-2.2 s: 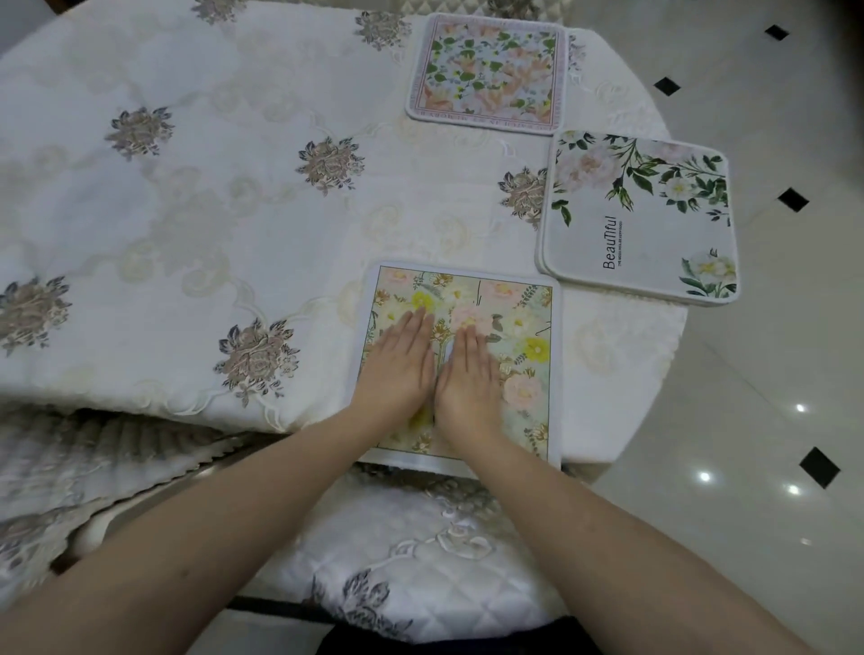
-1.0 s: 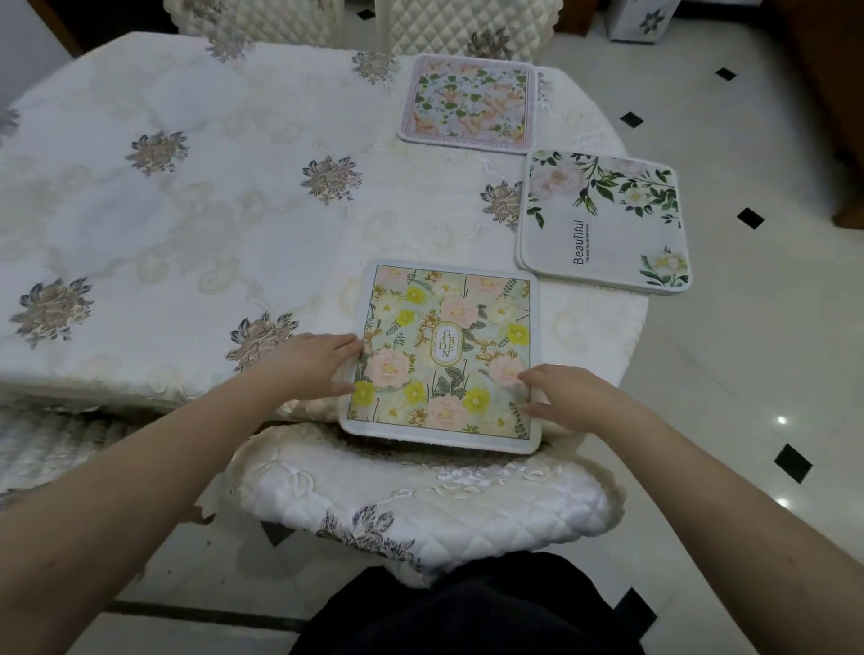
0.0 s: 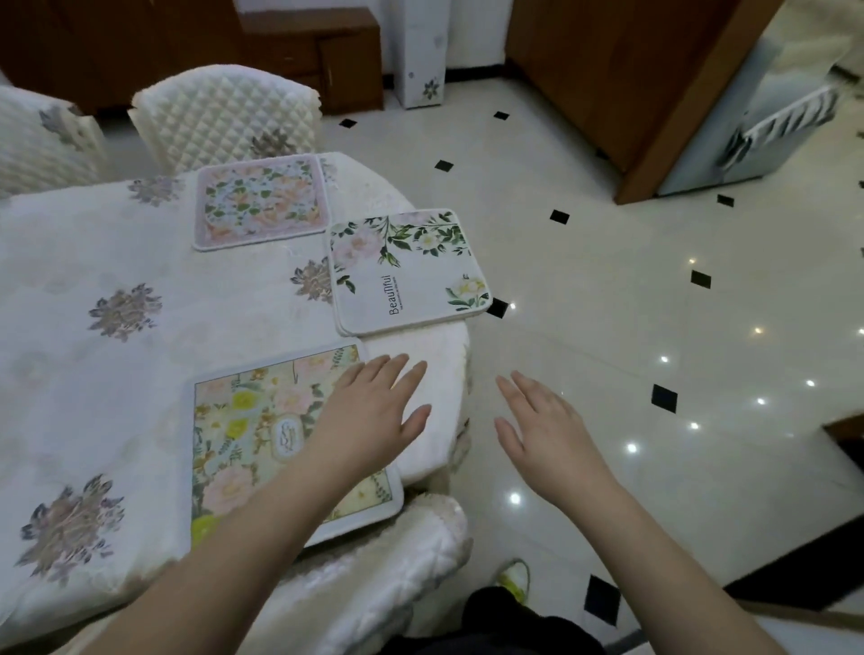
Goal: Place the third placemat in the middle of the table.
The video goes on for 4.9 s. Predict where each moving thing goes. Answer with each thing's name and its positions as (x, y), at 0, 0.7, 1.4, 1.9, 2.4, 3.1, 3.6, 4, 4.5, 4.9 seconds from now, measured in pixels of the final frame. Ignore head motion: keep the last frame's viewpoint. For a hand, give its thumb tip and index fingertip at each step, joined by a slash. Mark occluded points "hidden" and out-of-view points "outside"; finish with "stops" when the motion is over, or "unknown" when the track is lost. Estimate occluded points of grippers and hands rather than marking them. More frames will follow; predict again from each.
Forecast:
left hand: (426, 407)/(414, 371) (591, 363)/(563, 341) (553, 278)/(530, 266) (530, 241)/(510, 240) (500, 221)/(472, 226) (427, 238)/(401, 253) (421, 258)/(400, 277) (429, 269)/(412, 290) (430, 271)/(405, 314) (431, 288)/(404, 301)
right hand: (503, 417)/(501, 377) (639, 372)/(632, 345) (600, 275)/(592, 262) (576, 225)/(565, 214) (538, 186)/(517, 182) (433, 201)/(407, 203) (414, 233)/(386, 238) (422, 240)/(396, 249) (417, 237)/(379, 224) (415, 234)/(381, 217)

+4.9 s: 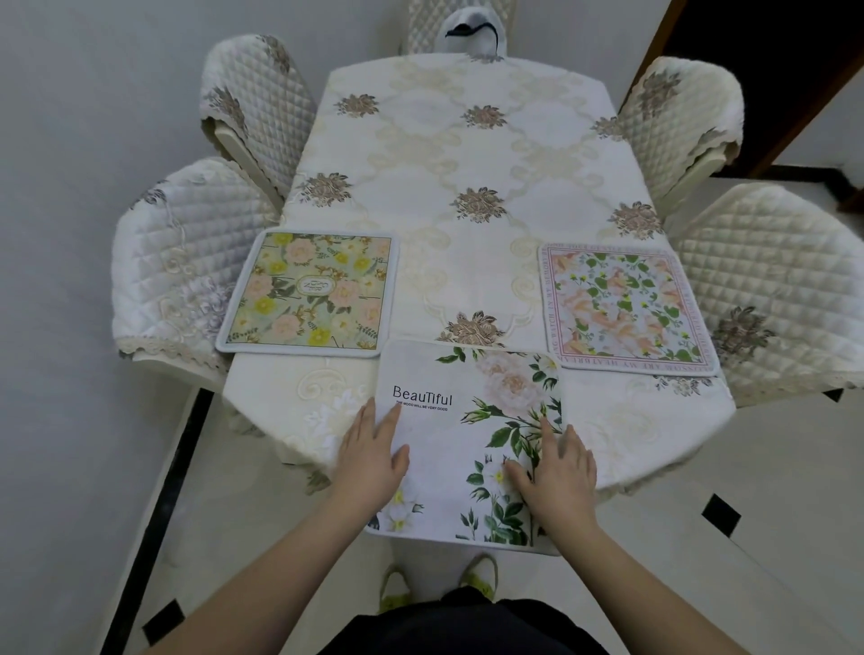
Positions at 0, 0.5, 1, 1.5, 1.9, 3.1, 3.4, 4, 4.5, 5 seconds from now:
white floral placemat with 'Beautiful' text: (468, 439) (470, 441) (441, 445) (392, 486) (286, 533) outside outside outside outside (90, 159)
left hand: (404, 441)/(395, 400) (384, 435)/(385, 391) (333, 427)/(339, 393) (256, 488)/(254, 458) (128, 601)/(121, 560) outside outside outside outside (22, 137)/(24, 127)
right hand: (509, 455)/(549, 416) (562, 448)/(555, 414) (546, 457)/(546, 420) (510, 467)/(507, 435) (410, 481)/(389, 450) (37, 443)/(3, 427) (68, 335)/(44, 317) (76, 242)/(66, 225) (71, 193)/(56, 172) (149, 149)/(146, 131)

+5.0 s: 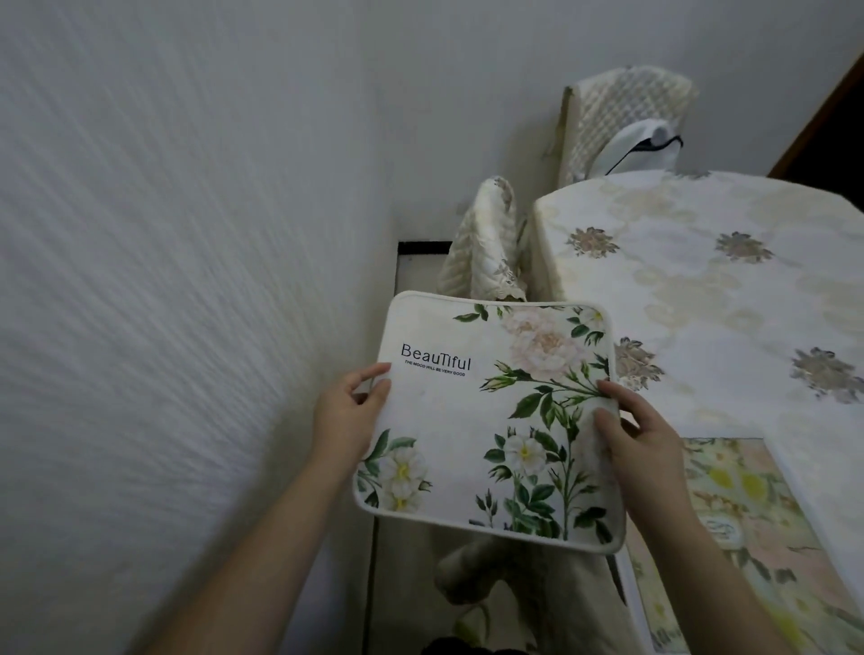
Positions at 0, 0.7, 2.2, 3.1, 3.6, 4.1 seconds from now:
white floral placemat with 'Beautiful' text: (494, 413) (563, 301) (632, 284) (626, 292) stops
left hand: (387, 380)/(390, 367) (503, 239)/(511, 231) (618, 228)/(631, 227) (612, 238)/(620, 241) (646, 253)/(666, 256) (653, 273)/(676, 271)
right hand: (600, 409)/(594, 384) (659, 325)/(664, 304) (657, 330)/(682, 321) (644, 328)/(661, 328) (658, 275)/(678, 277) (665, 284)/(694, 289)

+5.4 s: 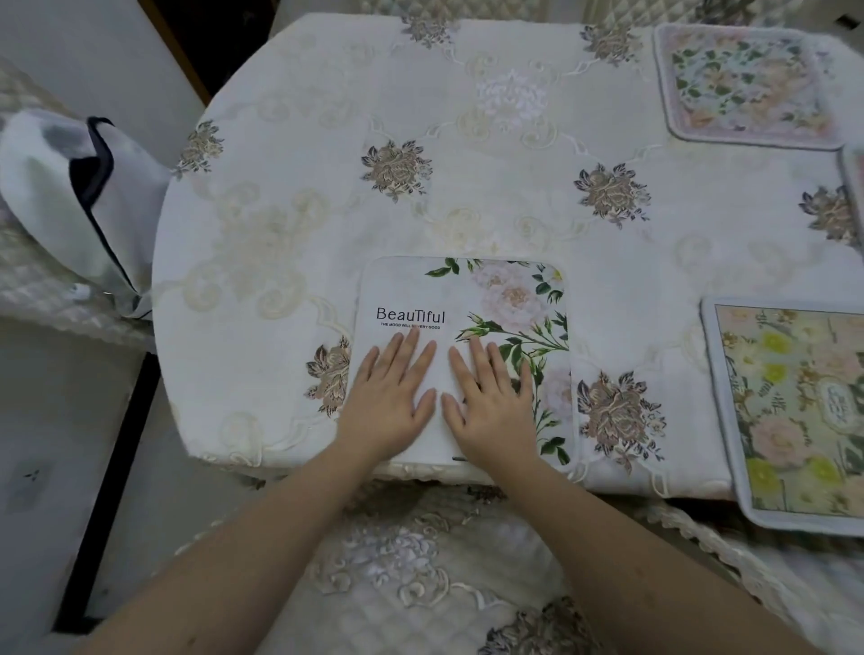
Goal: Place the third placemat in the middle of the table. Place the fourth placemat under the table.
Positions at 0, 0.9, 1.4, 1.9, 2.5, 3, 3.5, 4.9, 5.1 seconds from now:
left hand: (429, 388)/(426, 343) (413, 423)/(399, 377) (663, 483)/(622, 416) outside outside outside outside outside outside
right hand: (451, 394)/(461, 354) (585, 457)/(602, 396) (761, 505)/(782, 440) outside outside outside outside outside outside

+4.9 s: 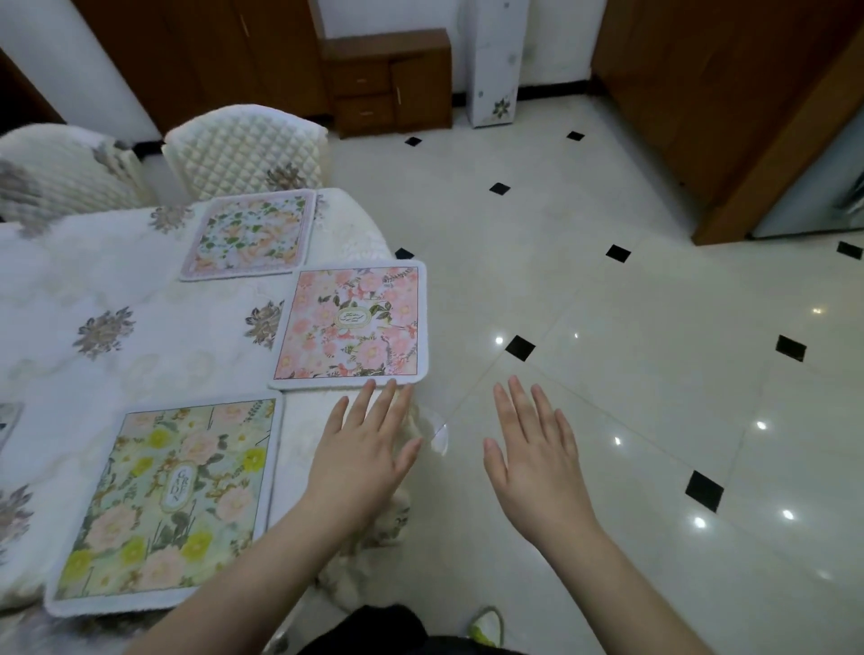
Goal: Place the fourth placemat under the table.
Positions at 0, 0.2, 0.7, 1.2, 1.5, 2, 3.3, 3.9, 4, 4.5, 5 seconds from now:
pink floral placemat with oval label: (354, 323) (354, 323) (354, 323) (354, 323) (354, 323) (354, 323) (358, 301) (359, 304) (358, 302) (360, 256) (385, 156)
left hand: (413, 433)/(395, 395) (407, 413)/(388, 376) (367, 354)/(349, 344) (353, 310)/(329, 302) (368, 276)/(337, 291) (367, 312)/(345, 330) (352, 342)/(328, 350) (349, 348)/(336, 347) (342, 349)/(329, 351) (338, 301)/(314, 314) (349, 178)/(335, 179)
right hand: (493, 439)/(503, 391) (485, 422)/(493, 377) (431, 321)/(432, 290) (406, 275)/(400, 253) (417, 246)/(400, 234) (379, 261)/(354, 262) (370, 263)/(343, 253) (355, 253)/(337, 252) (353, 250)/(335, 248) (369, 199)/(355, 192) (415, 117)/(404, 113)

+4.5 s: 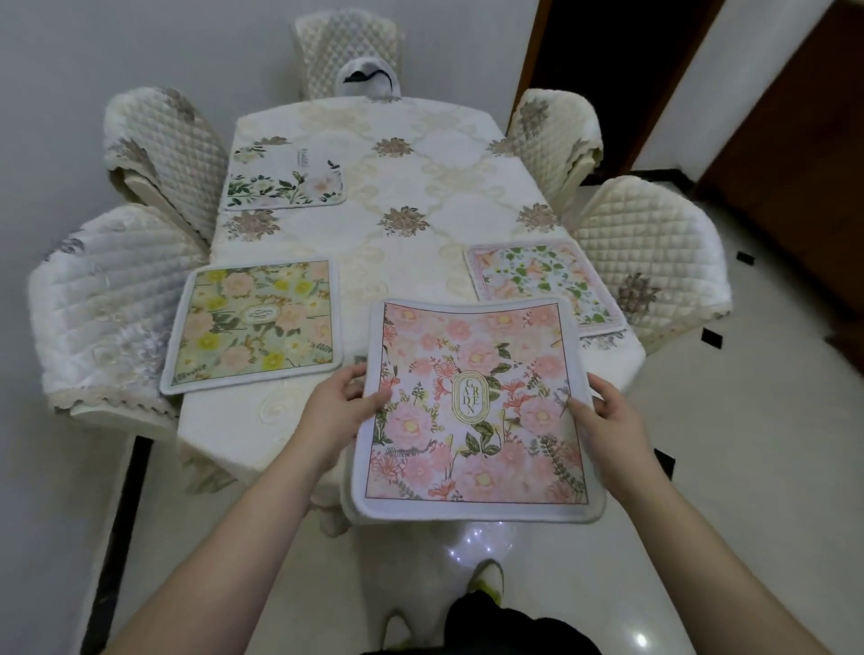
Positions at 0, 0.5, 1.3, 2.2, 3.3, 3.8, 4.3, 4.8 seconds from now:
pink floral placemat with oval label: (473, 402) (635, 399) outside outside (832, 165) (790, 137) (753, 111) (679, 94)
left hand: (390, 390)/(376, 369) (554, 356)/(545, 339) (833, 321)/(833, 304) (854, 235)/(845, 228) (789, 135)/(783, 129) (755, 115)/(742, 115) (734, 89)/(719, 91) (657, 81)/(645, 83)
right hand: (568, 394)/(571, 372) (770, 433)/(770, 411) outside outside outside (858, 124)/(860, 118) (805, 95)/(800, 92) (722, 75)/(718, 72)

